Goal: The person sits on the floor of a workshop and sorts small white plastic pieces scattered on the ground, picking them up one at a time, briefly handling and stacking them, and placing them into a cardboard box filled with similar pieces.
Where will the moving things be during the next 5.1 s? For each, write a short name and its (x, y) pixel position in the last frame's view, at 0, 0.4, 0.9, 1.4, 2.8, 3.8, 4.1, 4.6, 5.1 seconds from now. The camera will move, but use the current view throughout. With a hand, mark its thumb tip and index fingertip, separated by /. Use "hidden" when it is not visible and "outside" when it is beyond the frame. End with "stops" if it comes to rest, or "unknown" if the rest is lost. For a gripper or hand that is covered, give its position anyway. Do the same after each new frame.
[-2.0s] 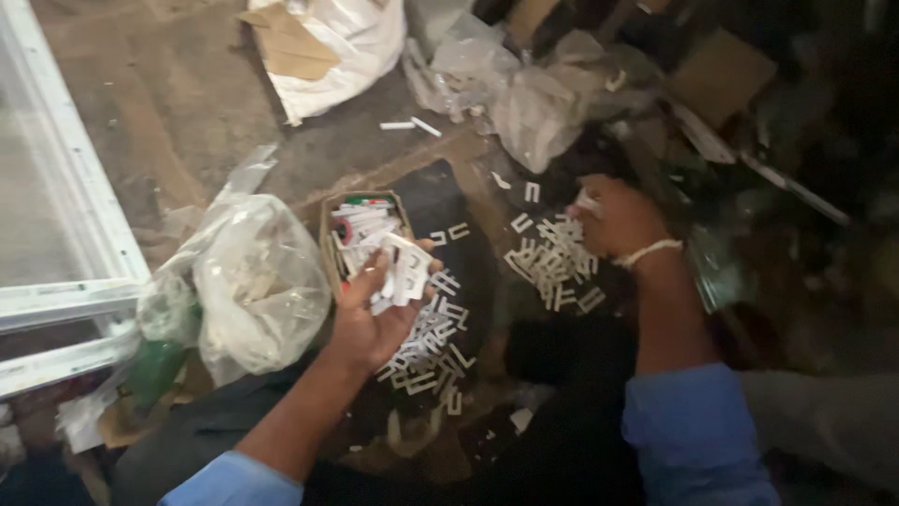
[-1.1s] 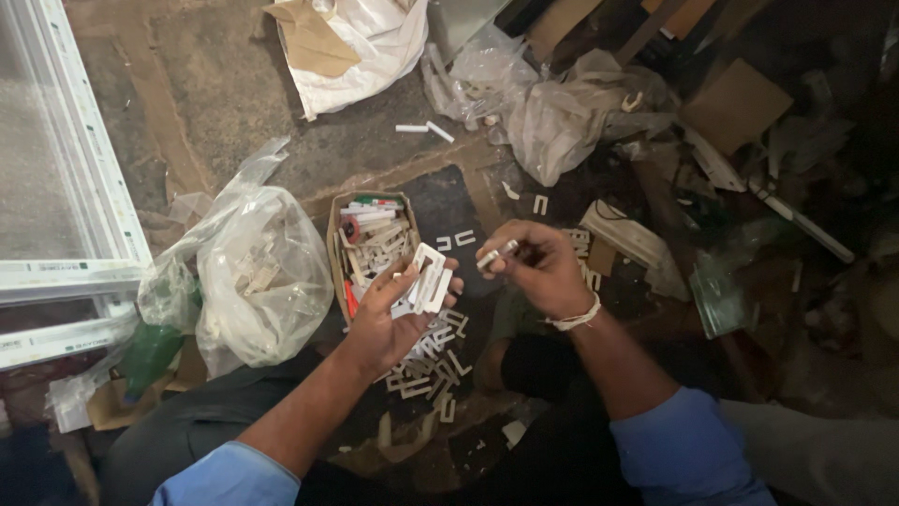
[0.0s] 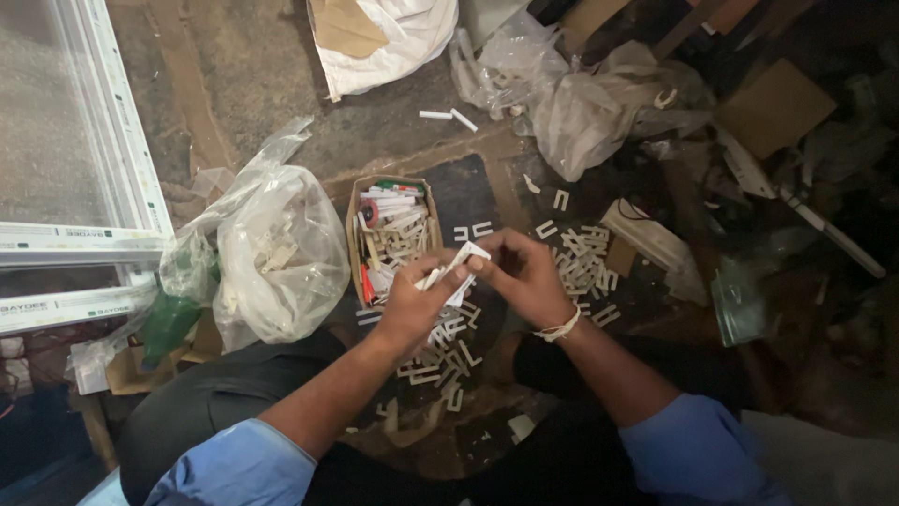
handful of white plastic pieces: (449, 274) (447, 283) (453, 281) (442, 273) (458, 283) (441, 260) (458, 256) (392, 228) (416, 236)
white U-shaped plastic piece: (473, 254) (568, 194) (554, 252) hidden hidden hidden hidden hidden hidden
white U-shaped plastic piece: hidden hidden hidden hidden hidden (504, 253) (546, 272) hidden hidden
white U-shaped plastic piece: hidden hidden hidden hidden hidden hidden hidden (473, 245) (498, 248)
left hand: (462, 269)/(470, 260) (464, 281)/(473, 260) (458, 268)/(472, 247) (448, 262)/(462, 242) (462, 273)/(469, 230) (437, 254)/(440, 251) (447, 255)/(459, 247) (401, 229)/(404, 222) (421, 239)/(420, 233)
right hand: (476, 261)/(475, 252) (599, 196)/(580, 193) (561, 242)/(567, 233) (462, 306)/(464, 275) (484, 286)/(481, 255) (529, 265)/(537, 251) (544, 269)/(556, 252) (502, 258)/(499, 245) (522, 253)/(523, 246)

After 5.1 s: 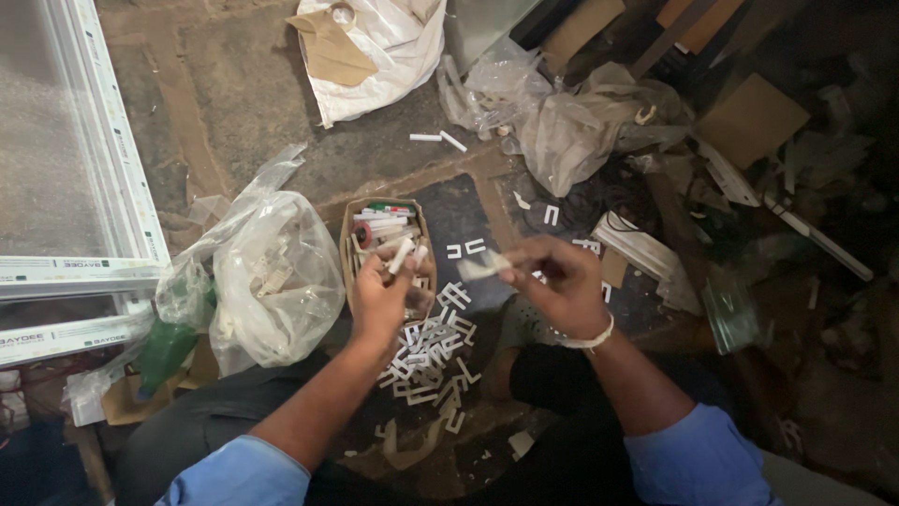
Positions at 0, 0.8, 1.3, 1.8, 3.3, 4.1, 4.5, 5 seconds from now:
handful of white plastic pieces: (406, 256) (452, 267) hidden hidden hidden hidden hidden hidden
handful of white plastic pieces: hidden hidden hidden hidden (438, 275) (403, 258) (415, 265) (430, 276)
white slotted plastic piece: hidden hidden hidden hidden (463, 260) (475, 259) (455, 339) hidden
left hand: (411, 258)/(410, 253) (437, 278)/(446, 262) (391, 240)/(391, 227) (393, 283)/(405, 269) (429, 284)/(432, 272) (399, 260)/(397, 242) (411, 268)/(411, 257) (430, 281)/(431, 273)
right hand: (509, 269)/(509, 261) (471, 277)/(474, 260) (472, 335)/(470, 318) (484, 302)/(486, 272) (456, 279)/(445, 275) (490, 266)/(493, 263) (481, 292)/(482, 281) (470, 273)/(467, 273)

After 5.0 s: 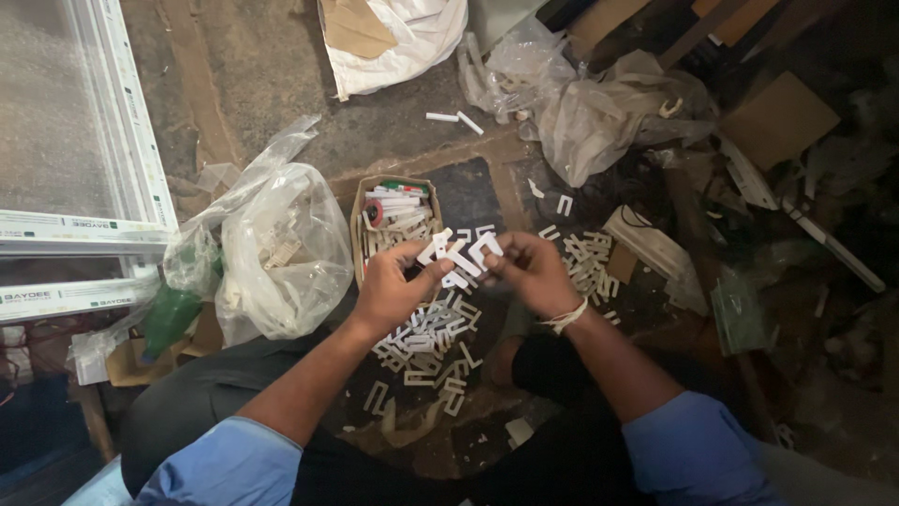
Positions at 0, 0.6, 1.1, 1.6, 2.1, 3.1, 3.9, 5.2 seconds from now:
handful of white plastic pieces: (448, 259) (429, 246) (452, 263) (402, 227) (420, 268) (410, 256) (440, 274) (444, 262)
small stack of white plastic pieces: (485, 249) (472, 259) (471, 259) (489, 229) (466, 231) hidden hidden hidden
left hand: (449, 264)/(449, 256) (429, 247)/(436, 243) (447, 271)/(449, 243) (395, 233)/(391, 208) (410, 267)/(413, 250) (411, 261)/(409, 243) (451, 283)/(447, 264) (438, 266)/(434, 243)
right hand: (488, 258)/(484, 258) (482, 272)/(481, 265) (477, 273)/(478, 265) (500, 242)/(505, 244) (474, 250)/(480, 230) outside (472, 282)/(473, 273) (523, 272)/(533, 264)

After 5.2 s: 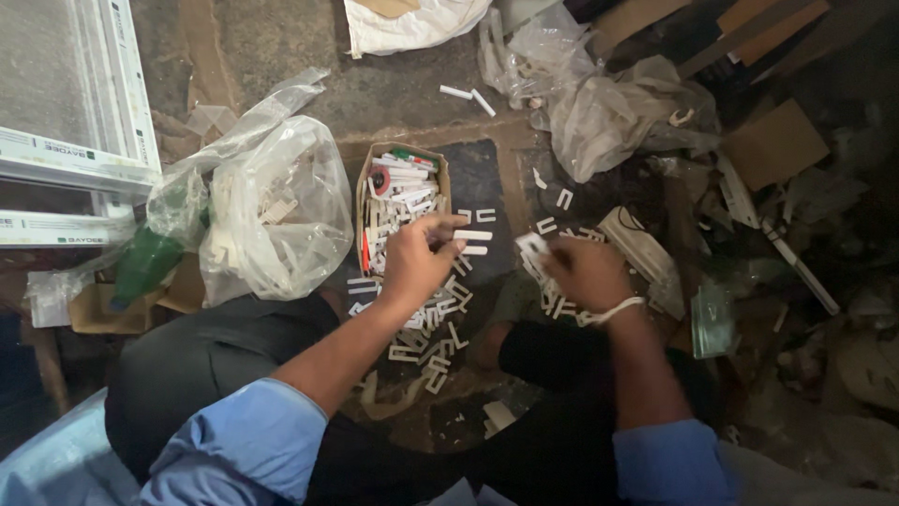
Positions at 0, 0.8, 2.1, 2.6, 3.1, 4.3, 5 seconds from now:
handful of white plastic pieces: hidden hidden hidden (403, 257) (461, 248) (448, 235) (464, 250)
white U-shaped plastic piece: (532, 253) (587, 259) hidden hidden hidden hidden hidden
white plastic piece: hidden hidden hidden hidden hidden (499, 273) (542, 263)
left hand: (463, 245)/(463, 222) (432, 202)/(426, 201) (405, 280)/(390, 245) (405, 265)/(395, 245) (464, 247)/(462, 236) (455, 241)/(451, 222) (474, 264)/(459, 251)
right hand: (542, 262)/(550, 255) (575, 267)/(587, 248) (484, 321)/(478, 280) (486, 315)/(481, 273) (482, 268)/(481, 241) (503, 262)/(491, 253) (521, 268)/(532, 245)

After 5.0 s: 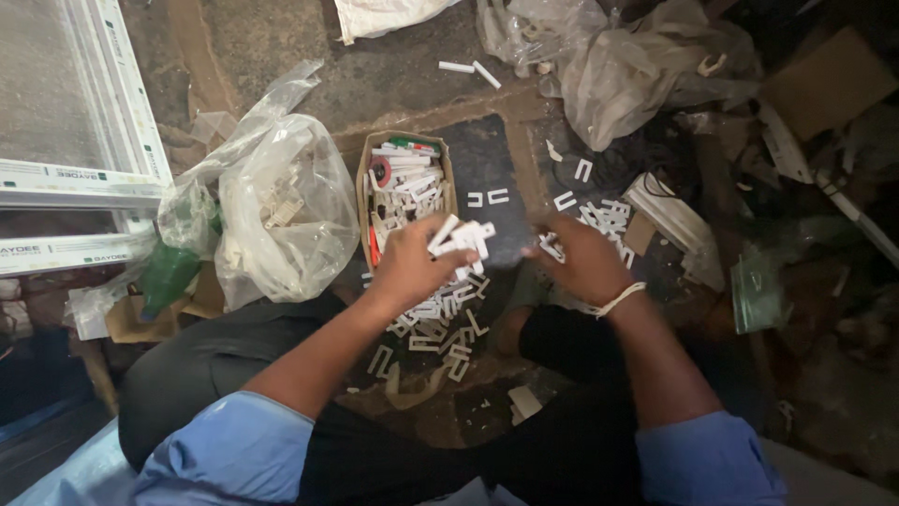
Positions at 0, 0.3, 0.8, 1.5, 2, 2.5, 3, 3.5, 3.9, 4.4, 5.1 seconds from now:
handful of white plastic pieces: (462, 240) (466, 262) (458, 248) (465, 255) (433, 246) (466, 245) (440, 247) (444, 236) (454, 237) (442, 229) (463, 257)
flat white plastic piece: hidden hidden hidden hidden hidden hidden (506, 223) (488, 256) (470, 265) (491, 254) hidden
left hand: (473, 256)/(458, 242) (476, 266)/(470, 256) (464, 242)/(464, 239) (473, 265)/(464, 248) (437, 249)/(436, 238) (451, 238)/(465, 229) (439, 229)/(461, 221) (432, 220)/(455, 208) (443, 229)/(472, 214) (445, 237)/(455, 219) (462, 262)/(473, 250)
right hand: (526, 255)/(538, 228) (495, 259)/(495, 247) (530, 225)/(529, 221) (519, 251)/(516, 239) outside outside (505, 218)/(505, 205) (494, 250)/(486, 259) (481, 261)/(475, 267) (493, 258)/(484, 255) (493, 271)/(482, 255)

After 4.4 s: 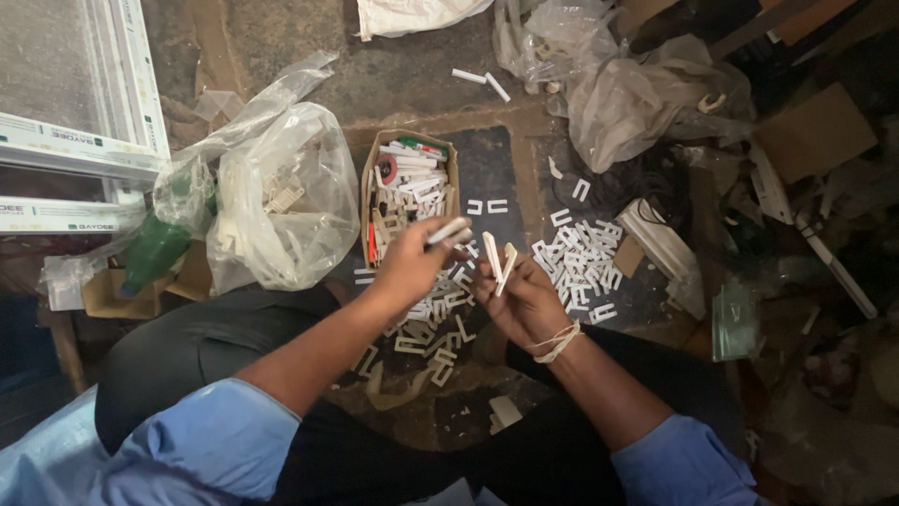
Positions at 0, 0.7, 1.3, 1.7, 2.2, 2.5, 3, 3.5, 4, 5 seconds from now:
red tape roll: (386, 170) (386, 170) (386, 170) (386, 170) (386, 170) (386, 170) (383, 165) (451, 194) outside hidden
handful of white plastic pieces: (449, 233) (471, 263) hidden hidden hidden hidden hidden hidden hidden hidden
left hand: (453, 241)/(463, 224) (470, 268)/(480, 257) (434, 327)/(435, 312) (417, 349)/(413, 330) (423, 357)/(413, 329) (433, 322)/(426, 303) (395, 181)/(391, 172) (433, 198)/(424, 181) (395, 235)/(399, 208) (381, 234)/(379, 225)
right hand: (500, 267)/(492, 263) (499, 279)/(491, 262) (602, 278)/(606, 278) (602, 250)/(651, 226) (563, 259)/(601, 221) (559, 259)/(593, 236) (537, 274)/(555, 243) (535, 257)/(565, 208) outside (522, 284)/(520, 245)

